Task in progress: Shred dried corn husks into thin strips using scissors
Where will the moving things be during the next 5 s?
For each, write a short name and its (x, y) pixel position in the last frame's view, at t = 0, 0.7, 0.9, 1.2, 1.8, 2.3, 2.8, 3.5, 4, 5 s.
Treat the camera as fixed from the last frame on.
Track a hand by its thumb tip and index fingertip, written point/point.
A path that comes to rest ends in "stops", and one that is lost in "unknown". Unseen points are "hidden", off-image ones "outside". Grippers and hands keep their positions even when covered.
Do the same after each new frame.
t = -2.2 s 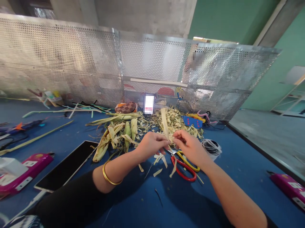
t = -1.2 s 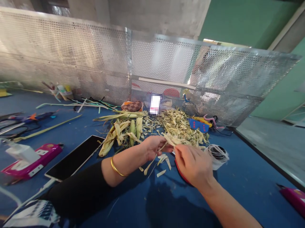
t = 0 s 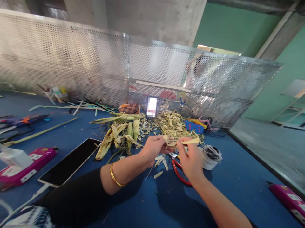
knotted corn husk strip: (168, 141) (169, 142) (170, 143) (167, 139) (167, 140) (167, 139) (169, 139) (173, 147) (172, 146) (169, 141)
left hand: (170, 138)/(175, 141) (176, 141)/(176, 145) (174, 144)/(177, 146) (169, 138)/(172, 140) (173, 140)/(171, 146) (170, 137)/(173, 142) (172, 139)/(168, 146) (180, 146)/(175, 153) (178, 150)/(176, 154) (174, 145)/(171, 148)
right hand: (178, 143)/(177, 145) (177, 141)/(175, 146) (175, 143)/(175, 147) (176, 140)/(176, 143) (172, 148)/(169, 150) (172, 140)/(172, 147) (175, 145)/(169, 146) (175, 143)/(177, 151) (176, 142)/(177, 149) (174, 147)/(170, 149)

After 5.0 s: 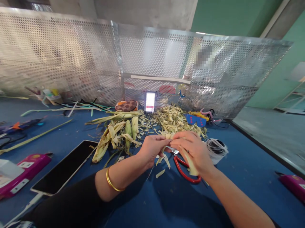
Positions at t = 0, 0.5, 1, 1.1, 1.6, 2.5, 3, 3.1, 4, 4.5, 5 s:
knotted corn husk strip: (169, 137) (172, 141) (167, 137) (166, 138) (172, 140) (174, 142) (177, 151) (180, 153) (180, 154) (175, 147) (170, 139)
left hand: (174, 141)/(172, 145) (178, 149)/(178, 151) (169, 139)/(169, 143) (170, 138)/(169, 144) (173, 143)/(173, 149) (172, 149)/(174, 154) (176, 158)/(177, 165) (178, 160)/(179, 166) (189, 163)/(176, 168) (183, 153)/(175, 160) (174, 140)/(168, 146)
right hand: (175, 144)/(170, 147) (176, 138)/(179, 147) (176, 142)/(173, 143) (177, 144)/(169, 145) (180, 140)/(178, 147) (175, 142)/(175, 144) (176, 144)/(179, 150) (178, 140)/(181, 148) (181, 133)/(181, 139) (175, 141)/(173, 143) (169, 153)/(163, 151)

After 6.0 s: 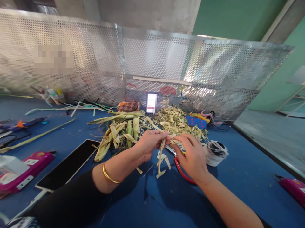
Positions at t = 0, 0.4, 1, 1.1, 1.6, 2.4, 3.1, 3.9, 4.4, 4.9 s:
knotted corn husk strip: (168, 137) (171, 138) (171, 139) (172, 140) (175, 149) (179, 158) (173, 140) (170, 140) (172, 140) (174, 145)
left hand: (170, 133)/(170, 138) (173, 137)/(169, 144) (173, 135)/(172, 144) (175, 137)/(174, 147) (183, 151)/(179, 160) (188, 160)/(185, 170) (176, 139)/(177, 144) (171, 139)/(174, 138) (171, 136)/(172, 139) (181, 148)/(180, 154)
right hand: (173, 146)/(172, 141) (175, 145)/(175, 150) (179, 138)/(177, 146) (177, 139)/(177, 146) (179, 138)/(183, 147) (177, 140)/(179, 147) (181, 144)/(176, 140) (174, 152)/(166, 148) (178, 143)/(178, 149) (177, 140)/(178, 146)

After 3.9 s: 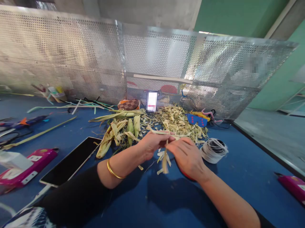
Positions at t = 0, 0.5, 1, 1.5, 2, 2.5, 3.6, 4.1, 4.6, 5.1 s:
knotted corn husk strip: (171, 137) (172, 137) (174, 142) (174, 138) (173, 143) (175, 161) (170, 141) (171, 138) (173, 139) (170, 138)
left hand: (172, 136)/(174, 135) (171, 133)/(172, 136) (181, 145)/(180, 150) (176, 143)/(179, 139) (178, 142)/(177, 146) (183, 157)/(182, 164) (174, 138)/(173, 143) (175, 136)/(174, 142) (176, 141)/(176, 144) (174, 139)/(170, 141)
right hand: (174, 149)/(166, 145) (178, 140)/(178, 146) (177, 137)/(178, 143) (180, 138)/(177, 140) (178, 141)/(179, 143) (173, 141)/(177, 149) (166, 155)/(161, 155) (175, 140)/(175, 145) (176, 138)/(177, 145) (175, 145)/(170, 147)

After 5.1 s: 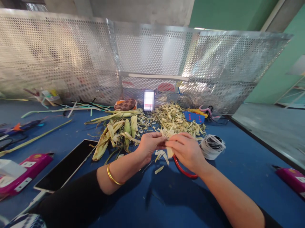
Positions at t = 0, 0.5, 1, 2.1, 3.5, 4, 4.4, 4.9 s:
knotted corn husk strip: (167, 137) (173, 139) (172, 138) (172, 139) (180, 155) (175, 151) (170, 142) (167, 139)
left hand: (171, 138)/(167, 140) (178, 146)/(177, 148) (174, 142)/(174, 147) (171, 141)/(171, 145) (177, 158)/(179, 163) (182, 154)/(173, 163) (174, 146)/(175, 151) (172, 142)/(172, 147)
right hand: (171, 144)/(167, 146) (175, 137)/(180, 146) (175, 136)/(182, 145) (175, 141)/(180, 149) (176, 137)/(180, 145) (177, 132)/(178, 139) (175, 137)/(175, 139) (177, 137)/(176, 134)

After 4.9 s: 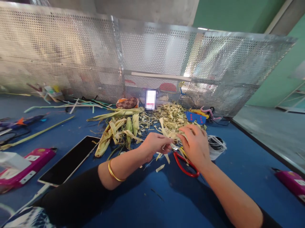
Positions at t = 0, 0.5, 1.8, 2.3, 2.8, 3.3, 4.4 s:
knotted corn husk strip: (169, 137) (169, 135) (174, 137) (173, 145) (178, 147) (173, 141) (171, 138)
left hand: (174, 140)/(174, 146) (172, 134)/(170, 140) (176, 139)/(174, 146) (179, 152)/(177, 158) (183, 156)/(181, 163) (177, 140)/(176, 148) (174, 137)/(172, 140)
right hand: (179, 136)/(178, 134) (165, 152)/(162, 150) (178, 133)/(180, 142) (174, 138)/(175, 144) (176, 137)/(179, 145) (177, 138)/(179, 145) (169, 151)/(164, 152)

